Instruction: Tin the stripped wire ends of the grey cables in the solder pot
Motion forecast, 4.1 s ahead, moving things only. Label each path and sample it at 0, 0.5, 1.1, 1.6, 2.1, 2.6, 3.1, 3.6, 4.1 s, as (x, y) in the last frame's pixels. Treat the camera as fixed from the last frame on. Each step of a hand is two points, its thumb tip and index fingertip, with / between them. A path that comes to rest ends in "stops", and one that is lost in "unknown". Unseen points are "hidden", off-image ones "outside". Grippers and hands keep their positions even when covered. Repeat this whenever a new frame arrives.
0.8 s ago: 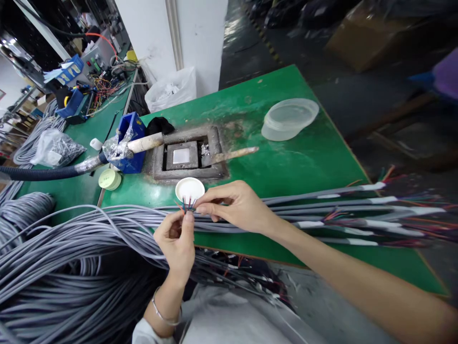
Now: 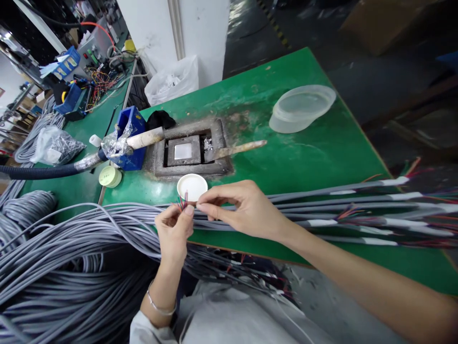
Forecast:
grey cable with stripped coloured wire ends: (180, 210) (179, 185) (178, 185) (178, 184) (174, 165) (178, 146) stops
left hand: (193, 206)/(194, 209) (190, 184)/(188, 188) (188, 183)/(188, 187) (189, 183)/(188, 183) (183, 167)/(182, 166) (180, 147)/(180, 146) stops
right hand: (198, 206)/(197, 211) (218, 168)/(222, 176) (216, 172)/(219, 182) (217, 173)/(219, 185) (226, 166)/(226, 179) (231, 159)/(231, 176) (233, 161)/(237, 175) (234, 160)/(239, 174) (236, 157)/(239, 171)

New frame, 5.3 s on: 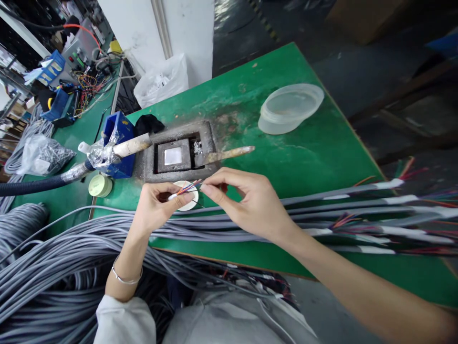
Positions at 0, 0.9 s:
right hand: (203, 186)/(201, 196) (195, 201)/(194, 205)

